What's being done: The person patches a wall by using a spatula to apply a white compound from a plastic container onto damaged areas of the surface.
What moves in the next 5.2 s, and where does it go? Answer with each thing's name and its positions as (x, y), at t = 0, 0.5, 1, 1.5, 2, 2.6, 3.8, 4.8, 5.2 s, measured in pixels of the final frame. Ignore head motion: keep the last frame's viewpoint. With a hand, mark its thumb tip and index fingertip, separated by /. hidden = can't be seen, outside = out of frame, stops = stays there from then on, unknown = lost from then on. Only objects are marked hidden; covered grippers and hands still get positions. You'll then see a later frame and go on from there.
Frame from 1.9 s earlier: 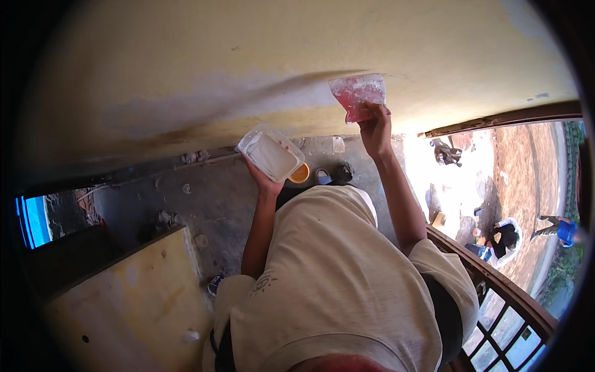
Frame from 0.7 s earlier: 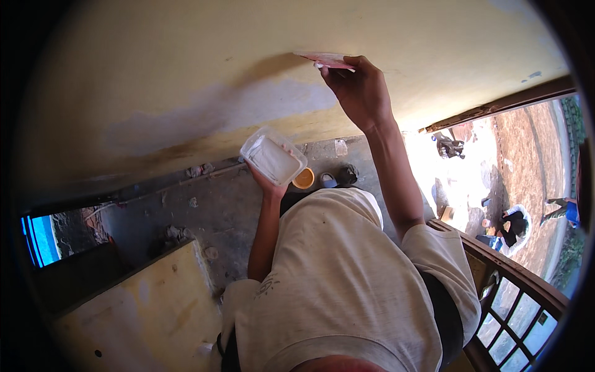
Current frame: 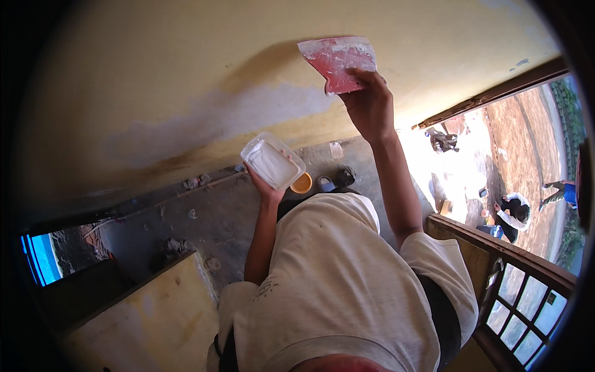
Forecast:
clear plastic container of white compound: (272, 162) (275, 162) (274, 172) (263, 184) (228, 186) (214, 187) (210, 197) (211, 191) (232, 181)
red plastic putty spatula: (339, 63) (321, 108) (323, 105) (274, 161) (218, 185) (208, 190) (200, 205) (204, 189) (227, 185)
left hand: (246, 161)/(265, 145) (248, 162)/(267, 147) (250, 171)/(267, 154) (231, 185)/(254, 162) (205, 188)/(223, 166) (197, 187)/(213, 171) (195, 194)/(210, 181) (192, 183)/(210, 169) (204, 174)/(230, 159)
right hand: (363, 75)/(348, 71) (331, 108)/(320, 110) (331, 112)/(326, 103) (286, 160)/(288, 156) (226, 184)/(225, 174) (215, 191)/(212, 179) (205, 204)/(201, 188) (209, 191)/(210, 181) (236, 189)/(235, 185)

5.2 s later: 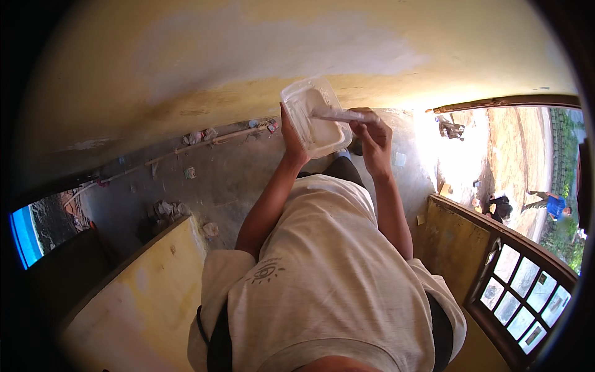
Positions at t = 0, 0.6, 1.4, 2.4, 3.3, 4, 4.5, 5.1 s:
clear plastic container of white compound: (315, 117) (349, 104) (343, 100) (326, 110) (368, 104) (366, 111) stops
red plastic putty spatula: (342, 115) (398, 87) (398, 77) (402, 64) (461, 48) (405, 74) (403, 98) (451, 70)
left hand: (282, 104)/(314, 94) (329, 86)/(347, 78) (322, 91)/(341, 84) (301, 94)/(327, 90) (347, 91)/(366, 86) (347, 101)/(361, 94) stops
right hand: (357, 121)/(351, 116) (417, 114)/(403, 101) (407, 83)/(402, 79) (413, 62)/(409, 61) (472, 53)/(467, 50) (408, 71)/(405, 70) (406, 101)/(401, 99) (458, 78)/(453, 75)

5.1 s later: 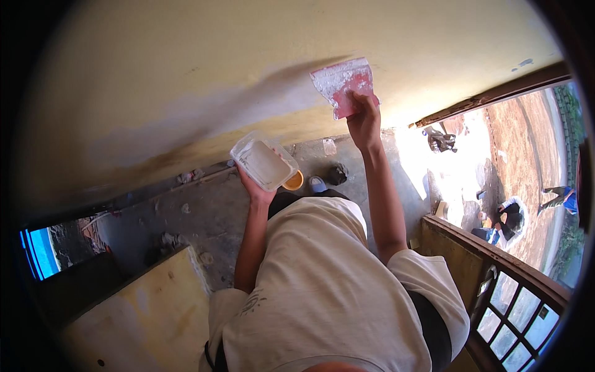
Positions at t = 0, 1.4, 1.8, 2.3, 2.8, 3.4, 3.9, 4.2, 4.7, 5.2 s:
clear plastic container of white compound: (263, 161) (213, 181) (213, 193) (218, 201) (220, 202) (221, 201) (223, 198) (221, 202) (235, 187) (264, 174)
red plastic putty spatula: (344, 86) (245, 68) (205, 184) (208, 204) (210, 199) (216, 202) (217, 201) (227, 199) (245, 185) (298, 171)
left hand: (240, 158)/(257, 144) (190, 177)/(209, 164) (191, 185)/(207, 170) (196, 194)/(216, 179) (199, 191)/(219, 178) (200, 194)/(221, 182) (199, 194)/(224, 180) (201, 191)/(222, 179) (213, 178)/(234, 164) (238, 168)/(264, 155)
right hand: (358, 94)/(350, 91) (261, 63)/(245, 72) (215, 186)/(212, 177) (212, 201)/(212, 194) (213, 196)/(213, 188) (220, 202)/(222, 196) (223, 203)/(223, 194) (230, 197)/(233, 190) (256, 187)/(256, 179) (310, 172)/(306, 163)

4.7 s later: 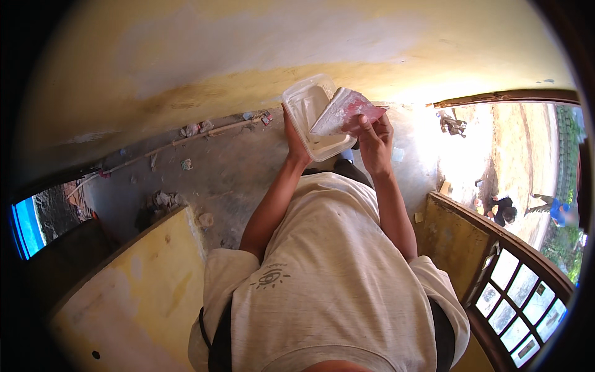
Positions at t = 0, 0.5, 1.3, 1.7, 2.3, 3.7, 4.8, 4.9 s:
clear plastic container of white compound: (318, 118) (345, 112) (350, 136) (350, 128) (345, 130) (355, 107) stops
red plastic putty spatula: (346, 113) (393, 112) (381, 59) (387, 83) (405, 84) (422, 79) (399, 70) (405, 58)
left hand: (291, 104)/(320, 93) (319, 99)/(346, 92) (328, 128)/(342, 117) (328, 120)/(341, 110) (322, 124)/(335, 112) (332, 102)/(345, 90) stops
right hand: (364, 117)/(361, 109) (406, 115)/(399, 107) (380, 59)/(381, 57) (390, 86)/(385, 83) (412, 89)/(406, 86) (431, 85)/(425, 83) (408, 72)/(403, 71) (417, 57)/(411, 56)

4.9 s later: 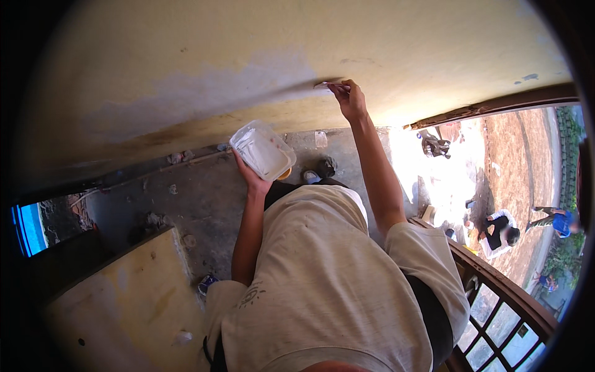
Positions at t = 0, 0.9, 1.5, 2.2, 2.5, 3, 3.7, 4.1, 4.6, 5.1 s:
clear plastic container of white compound: (262, 151) (262, 151) (267, 156) (245, 199) (242, 208) (237, 216) (238, 221) (245, 215) (252, 185) (247, 165)
red plastic putty spatula: (332, 86) (331, 85) (304, 143) (236, 201) (233, 212) (226, 226) (235, 224) (259, 216) (310, 160) (328, 109)
left hand: (235, 149)/(254, 133) (235, 148)/(255, 132) (234, 146)/(262, 130) (219, 193)/(242, 177) (218, 201)/(239, 189) (212, 209)/(232, 196) (215, 209)/(236, 199) (223, 203)/(245, 193) (223, 176)/(252, 165) (219, 164)/(242, 148)
right hand: (346, 82)/(339, 82) (348, 85)/(344, 85) (316, 139)/(313, 135) (240, 205)/(240, 194) (238, 214)/(236, 203) (227, 225)/(226, 215) (235, 221)/(238, 216) (266, 215)/(264, 211) (319, 167)/(314, 165) (332, 111)/(326, 111)

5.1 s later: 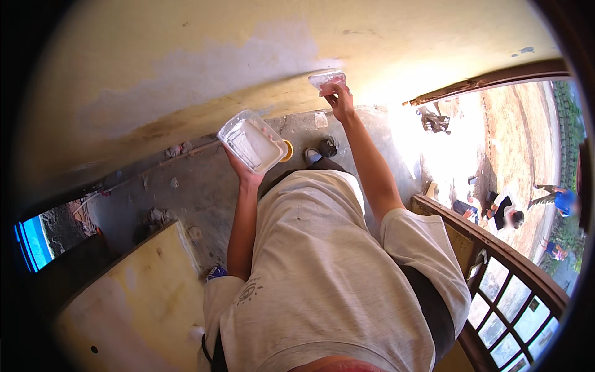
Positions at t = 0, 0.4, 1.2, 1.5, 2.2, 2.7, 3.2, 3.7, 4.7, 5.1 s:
clear plastic container of white compound: (252, 141) (257, 134) (256, 133) (255, 136) (257, 138) (259, 136) (263, 136) (263, 132) (266, 125) (260, 130)
red plastic putty spatula: (328, 83) (326, 70) (327, 85) (325, 78) (339, 76) (324, 76) (333, 53) (340, 84) (341, 87) (332, 69)
left hand: (223, 141)/(246, 124) (232, 134)/(250, 116) (229, 134)/(247, 116) (227, 138)/(245, 120) (231, 138)/(247, 122) (233, 136)/(251, 119) (237, 133)/(255, 118) (235, 133)/(254, 115) (237, 124)/(258, 109) (234, 130)/(251, 114)
right hand: (333, 85)/(327, 85) (331, 70)/(326, 68) (331, 90)/(326, 87) (331, 82)/(324, 79) (347, 86)/(341, 82) (329, 80)/(322, 78) (346, 55)/(336, 53) (348, 88)/(341, 86) (349, 90)/(344, 89) (341, 71)/(334, 70)

